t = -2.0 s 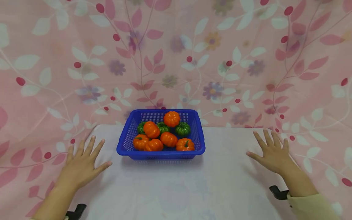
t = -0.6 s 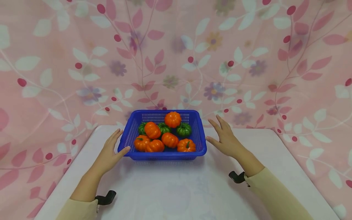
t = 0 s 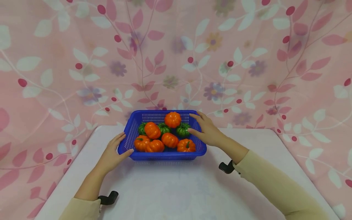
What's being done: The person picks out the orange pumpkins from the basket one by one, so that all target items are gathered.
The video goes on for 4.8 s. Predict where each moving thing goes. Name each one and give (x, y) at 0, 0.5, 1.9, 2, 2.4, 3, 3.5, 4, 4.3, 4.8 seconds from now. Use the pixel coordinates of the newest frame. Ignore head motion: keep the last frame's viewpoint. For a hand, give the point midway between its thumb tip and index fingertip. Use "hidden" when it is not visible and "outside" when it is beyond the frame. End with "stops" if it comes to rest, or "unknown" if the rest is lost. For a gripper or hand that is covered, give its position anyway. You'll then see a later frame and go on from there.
small orange pumpkin: (173, 120) (173, 120) (172, 120) (172, 121) (174, 118) (199, 120) (219, 127) (221, 132) stops
right hand: (188, 122) (178, 118) (173, 115) (172, 115) (174, 112) (198, 115) (218, 123) (220, 130) (220, 130) (218, 128)

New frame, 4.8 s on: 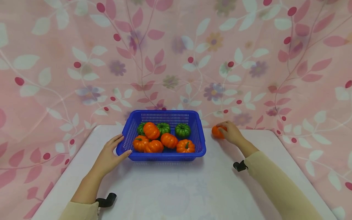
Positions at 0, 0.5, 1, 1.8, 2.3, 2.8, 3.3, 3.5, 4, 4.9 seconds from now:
right hand: (218, 128) (219, 132) (218, 132) (218, 131) (219, 128) (203, 133) (185, 138) (181, 140) (178, 143) (180, 140)

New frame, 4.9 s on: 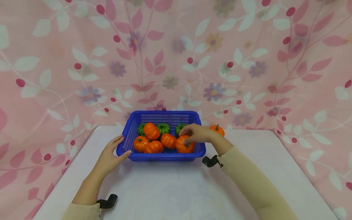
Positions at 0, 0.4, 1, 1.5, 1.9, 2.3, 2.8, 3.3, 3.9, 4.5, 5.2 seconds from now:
small orange pumpkin: (185, 144) (195, 135) (222, 131) (235, 132) (234, 133) stops
right hand: (180, 140) (192, 129) (224, 123) (238, 125) (239, 128) (239, 132) (242, 134) (239, 134) (242, 130) (224, 129) (188, 131)

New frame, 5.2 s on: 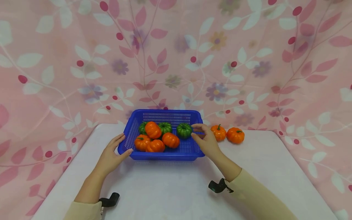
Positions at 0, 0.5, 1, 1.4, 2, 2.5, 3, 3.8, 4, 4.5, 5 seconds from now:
small orange pumpkin: (171, 140) (171, 140) (170, 140) (170, 139) (173, 138) (177, 138) (180, 139) (210, 131) (226, 131) (252, 134) (258, 137)
right hand: (190, 131) (169, 135) (165, 138) (165, 139) (170, 137) (173, 135) (178, 138) (211, 129) (229, 129) (256, 134) (262, 135)

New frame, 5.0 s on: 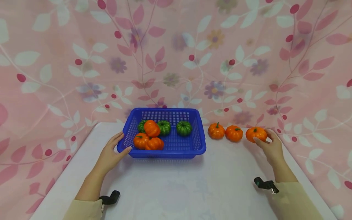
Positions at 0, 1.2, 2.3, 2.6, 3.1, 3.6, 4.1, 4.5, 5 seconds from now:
right hand: (260, 133) (257, 135) (254, 131) (248, 129) (225, 131) (195, 134) (168, 138) (157, 139) (153, 140)

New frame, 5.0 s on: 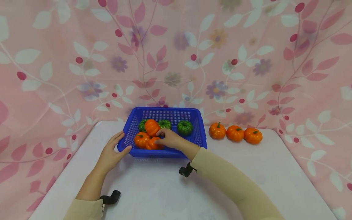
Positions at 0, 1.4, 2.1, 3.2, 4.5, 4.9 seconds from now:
small orange pumpkin: (155, 144) (170, 136) (213, 132) (221, 144) stops
right hand: (153, 140) (172, 133) (217, 131) (224, 143) stops

